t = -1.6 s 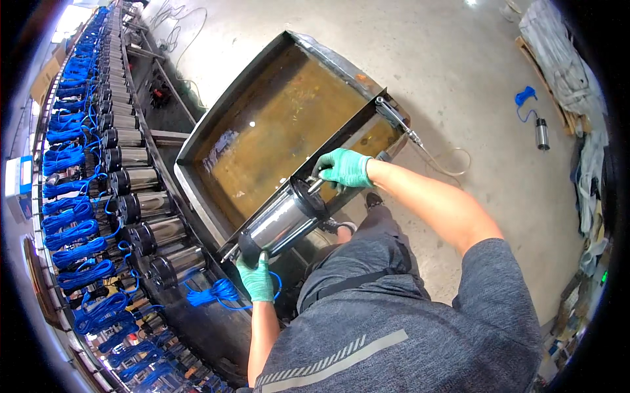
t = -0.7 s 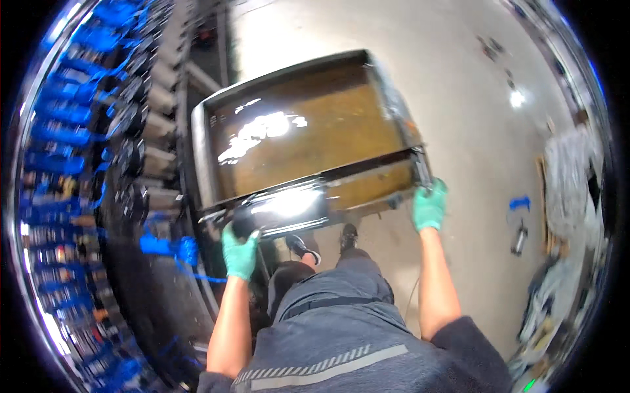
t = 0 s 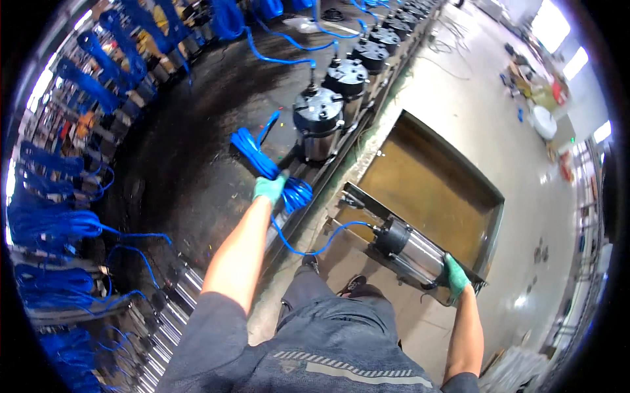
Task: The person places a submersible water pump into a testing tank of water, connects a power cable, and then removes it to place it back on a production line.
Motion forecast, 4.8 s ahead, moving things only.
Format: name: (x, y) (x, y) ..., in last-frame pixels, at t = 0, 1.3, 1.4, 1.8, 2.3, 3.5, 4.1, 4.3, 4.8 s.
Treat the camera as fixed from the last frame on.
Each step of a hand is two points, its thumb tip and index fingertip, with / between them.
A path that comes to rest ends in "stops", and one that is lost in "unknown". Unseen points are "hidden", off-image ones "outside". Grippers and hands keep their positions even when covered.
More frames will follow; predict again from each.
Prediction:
steel submersible pump with black cap: (411, 252) (279, 248) (260, 250) (252, 239) (255, 242) (245, 243) (242, 247) (239, 252) (223, 253)
coiled blue power cable: (270, 169) hidden hidden (76, 245) (51, 191) (60, 197) (63, 211) (67, 218) (74, 224)
right hand: (447, 254)/(436, 258) (320, 248)/(314, 259) (293, 250)/(288, 261) (286, 237)/(278, 253) (288, 236)/(278, 251) (308, 237)/(304, 243) (278, 245)/(272, 262) (271, 266)/(278, 257) (244, 276)/(269, 252)

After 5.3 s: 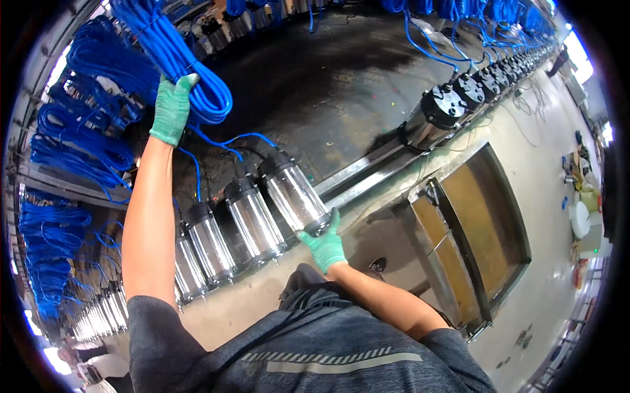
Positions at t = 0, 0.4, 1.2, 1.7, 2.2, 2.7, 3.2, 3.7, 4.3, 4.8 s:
steel submersible pump with black cap: (294, 195) (321, 196) (367, 162) stops
coiled blue power cable: (177, 59) (164, 57) (176, 45) stops
metal water tank cart: (472, 236) (472, 236) (477, 232) (481, 231) (488, 222) (495, 205) (499, 200) (501, 194) (507, 196) (491, 190)
left hand: (195, 74)/(189, 62) (175, 78)/(171, 67) (453, 192)/(446, 188) (455, 186)/(444, 186) (473, 172)/(460, 171) (486, 160)/(474, 158) (490, 154)/(478, 153) (495, 157)/(482, 155) (501, 160)/(494, 160) outside
right hand: (299, 234)/(340, 210) (316, 236)/(344, 211) (482, 288)/(480, 290) (485, 284)/(481, 290) (500, 268)/(496, 276) (519, 246)/(514, 255) (525, 238)/(520, 246) (525, 239)/(522, 244) (517, 256)/(516, 258) (510, 254)/(510, 252)

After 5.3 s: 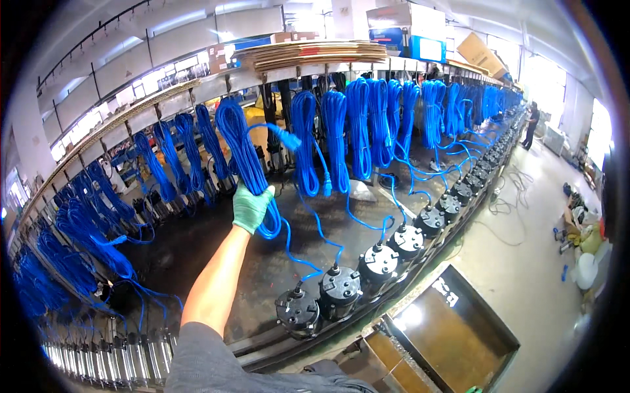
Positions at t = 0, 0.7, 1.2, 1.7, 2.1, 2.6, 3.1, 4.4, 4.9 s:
steel submersible pump with black cap: (298, 312) (298, 312) (294, 311) (323, 351) (384, 376) (397, 376) (398, 368) (403, 364) (403, 364)
coiled blue power cable: (246, 165) (275, 260) (300, 257) (300, 257) (300, 257) (300, 257) hidden hidden hidden
left hand: (268, 188)/(253, 176) (268, 260)/(259, 252) (304, 283)/(300, 297) (312, 319)/(303, 341) (375, 329)/(369, 347) (380, 340)/(377, 349) (383, 364)/(386, 343) (382, 353)/(380, 333) (384, 354)/(384, 336)
right hand: (474, 387)/(475, 390) outside outside (351, 375)/(351, 372) (424, 392)/outside (437, 388)/outside outside outside outside

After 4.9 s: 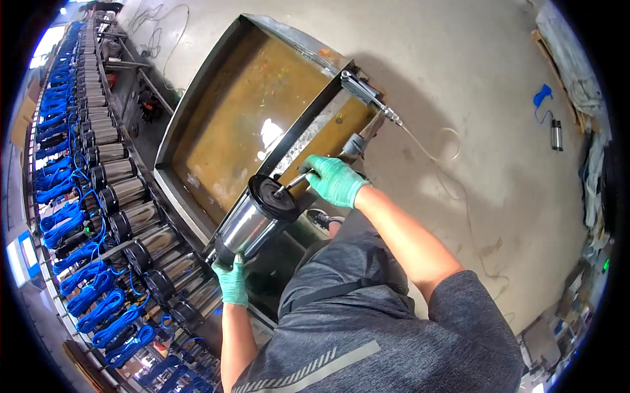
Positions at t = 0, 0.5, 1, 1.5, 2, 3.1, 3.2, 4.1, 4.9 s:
right hand: (311, 175)/(307, 169) (297, 170)/(292, 167) (296, 170)/(303, 169) (302, 168)/(309, 177) (297, 162)/(309, 174) (307, 185)/(312, 161) (310, 189)/(309, 167) (294, 163)/(303, 162) (295, 167)/(306, 171)

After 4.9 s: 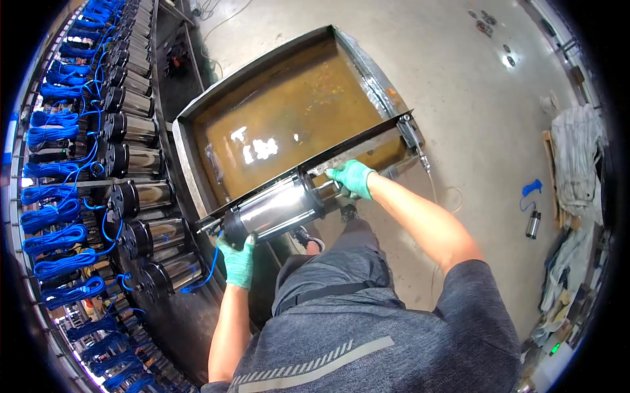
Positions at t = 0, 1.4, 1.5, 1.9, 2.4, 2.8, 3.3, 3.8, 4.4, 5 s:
pneumatic ratchet wrench with hose: (411, 140) (411, 140) (411, 140) (417, 139) (378, 193) (369, 193) (367, 191) (367, 190) (366, 191) (416, 138)
right hand: (326, 174)/(331, 181) (332, 163)/(342, 166) (376, 145)/(384, 140) (398, 118)/(414, 112) (362, 163)/(359, 168) (353, 165)/(352, 169) (351, 164)/(351, 169) (352, 161)/(348, 170) (350, 161)/(348, 169) (416, 127)/(419, 122)

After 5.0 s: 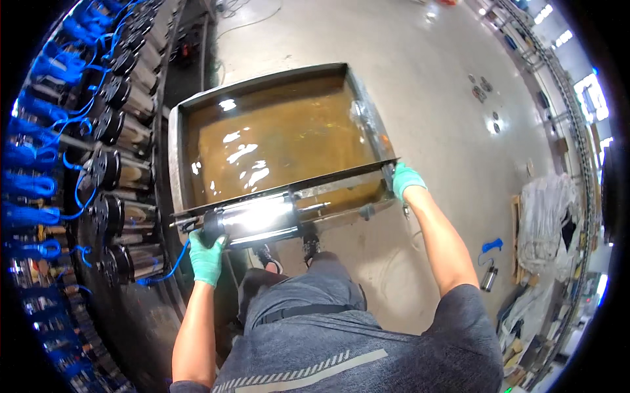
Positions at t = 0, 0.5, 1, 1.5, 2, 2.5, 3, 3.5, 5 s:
steel submersible pump with black cap: (253, 220) (263, 221) (270, 218) (271, 219) (271, 219) (270, 219) (271, 220) (271, 218) (254, 216)
pneumatic ratchet wrench with hose: (397, 184) (388, 173) (395, 182) stops
small metal nozzle tool: (186, 223) (186, 223) (189, 222) (196, 233) (203, 233) stops
left hand: (224, 237)/(206, 228) (212, 232)/(200, 224) (190, 219)/(191, 217) (196, 227)/(203, 230) (208, 240)/(205, 217) (207, 238)/(206, 220) (202, 237)/(204, 219) (209, 232)/(202, 229) (208, 230)/(206, 214)
right hand: (398, 174)/(402, 170) (373, 164)/(384, 160) (293, 189)/(301, 185) (295, 187)/(301, 185) (295, 187)/(301, 186) (295, 186)/(300, 186) (295, 187)/(300, 186) (296, 188)/(300, 187) (286, 187)/(293, 187)

